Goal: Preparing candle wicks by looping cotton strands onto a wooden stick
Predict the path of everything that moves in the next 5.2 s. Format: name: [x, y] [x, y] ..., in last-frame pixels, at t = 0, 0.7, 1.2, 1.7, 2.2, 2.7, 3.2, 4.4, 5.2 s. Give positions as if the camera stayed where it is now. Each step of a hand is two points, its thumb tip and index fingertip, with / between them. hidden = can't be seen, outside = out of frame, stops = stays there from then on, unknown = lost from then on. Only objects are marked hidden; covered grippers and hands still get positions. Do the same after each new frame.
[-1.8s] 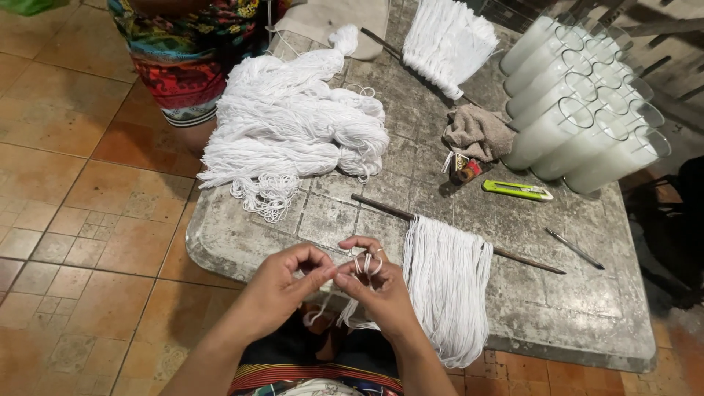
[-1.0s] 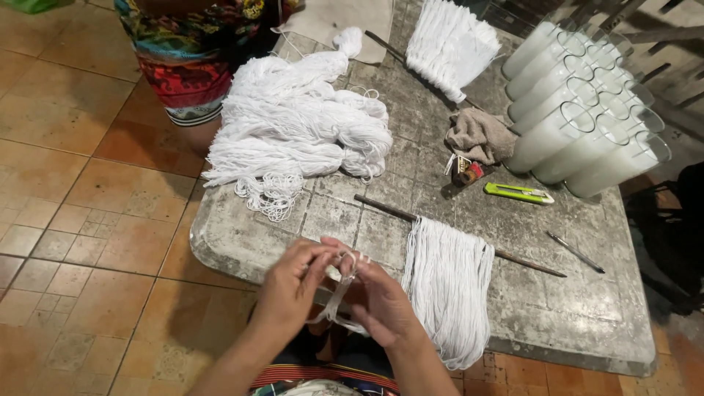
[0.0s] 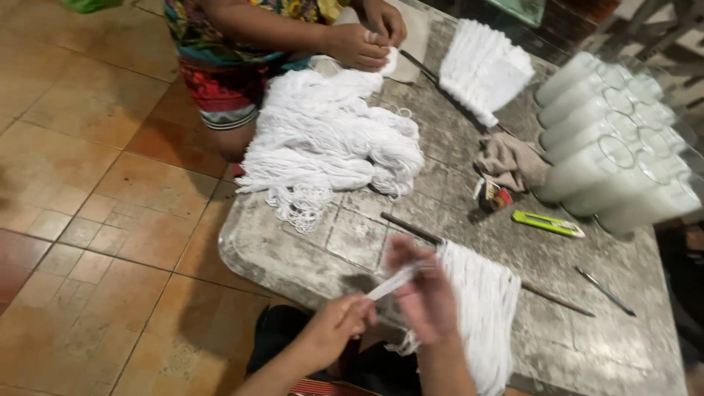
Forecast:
bunch of looped white cotton strands: [391, 284] [334, 217] [368, 263] [397, 284] [434, 310] [419, 322] [417, 313] [444, 323] [469, 352]
small tangle of white cotton strands: [300, 205] [301, 204] [298, 204] [309, 211] [315, 217] stops
left hand: [366, 301]/[367, 324] [282, 215]/[290, 209] [330, 246]/[337, 220] [331, 244]/[343, 217] [403, 291]/[422, 286] [394, 300]/[403, 313] [382, 295]/[391, 313] [361, 284]/[363, 304] [354, 270]/[350, 287]
right hand: [421, 256]/[403, 246] [310, 223]/[320, 222] [340, 271]/[346, 274] [455, 326]/[455, 315] [420, 293]/[423, 302] [437, 282]/[428, 282] [419, 289]/[415, 272] [479, 290]/[475, 292] [524, 324]/[513, 324]

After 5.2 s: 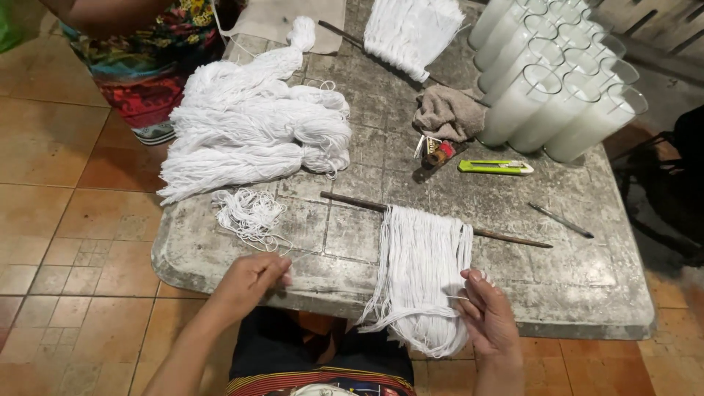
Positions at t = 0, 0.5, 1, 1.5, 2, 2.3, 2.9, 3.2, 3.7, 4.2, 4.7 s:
bunch of looped white cotton strands: [424, 312] [377, 294] [365, 269] [365, 271] [417, 281] [423, 283] [421, 273] [388, 256] [312, 283] [316, 288] [327, 282]
left hand: [286, 257]/[288, 275] [343, 239]/[337, 247] [350, 260]/[347, 267] [349, 266]/[347, 271] [268, 254]/[275, 244] [276, 279]/[285, 261] [256, 258]/[261, 251] [283, 253]/[290, 242] [301, 295]/[308, 287] [300, 287]/[300, 267] [310, 279]/[306, 280]
right hand: [472, 274]/[463, 276] [369, 262]/[365, 257] [358, 262]/[351, 257] [354, 263]/[351, 259] [453, 239]/[452, 239] [461, 241]/[461, 240] [427, 246]/[425, 249] [360, 243]/[372, 220] [282, 276]/[280, 267] [316, 283]/[318, 276] [322, 277]/[323, 270]

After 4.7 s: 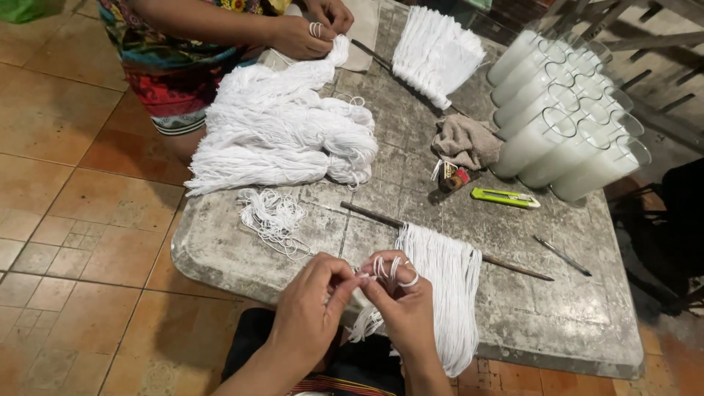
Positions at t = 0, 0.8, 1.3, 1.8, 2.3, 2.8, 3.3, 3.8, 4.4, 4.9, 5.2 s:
bunch of looped white cotton strands: [368, 286] [366, 289] [367, 289] [366, 286] [363, 298] [367, 300] [358, 290] [352, 282] [361, 288] [335, 263] [364, 282]
left hand: [356, 281]/[349, 282] [353, 277]/[348, 279] [357, 296]/[353, 291] [352, 288]/[352, 285] [337, 274]/[340, 280] [336, 276]/[337, 283] [333, 286]/[330, 281] [344, 295]/[340, 289] [289, 280]/[294, 281] [285, 233]/[293, 226] [290, 234]/[298, 228]
right hand: [361, 280]/[363, 274] [357, 290]/[359, 288] [361, 285]/[366, 286] [361, 278]/[356, 286] [350, 284]/[350, 285] [363, 283]/[359, 285] [344, 292]/[344, 294] [372, 262]/[333, 249] [380, 238]/[371, 245] [308, 242]/[309, 246] [369, 253]/[376, 250]

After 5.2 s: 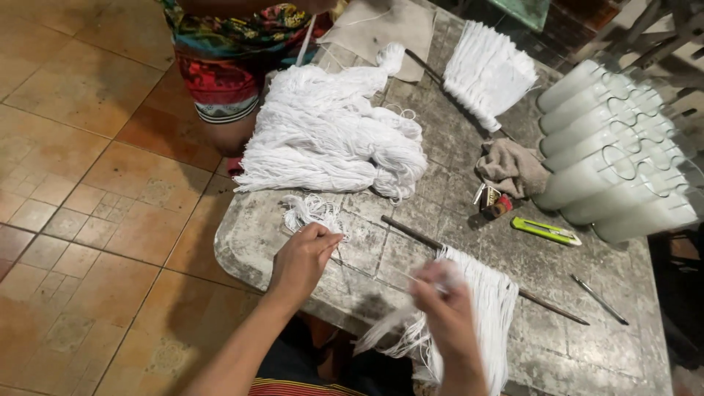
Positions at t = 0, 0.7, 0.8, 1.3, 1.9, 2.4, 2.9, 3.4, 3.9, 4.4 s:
bunch of looped white cotton strands: [409, 311] [458, 365] [466, 375] [432, 348] [442, 339] [449, 335] [457, 345] [540, 370] [511, 368] [446, 330]
left hand: [335, 248]/[343, 243] [365, 267]/[373, 258] [410, 299]/[426, 297] [418, 335]/[415, 347] [393, 330]/[394, 348] [375, 322]/[374, 341] [364, 315]/[366, 333] [425, 247]/[431, 259] [367, 283]/[367, 278] [426, 283]/[421, 290]

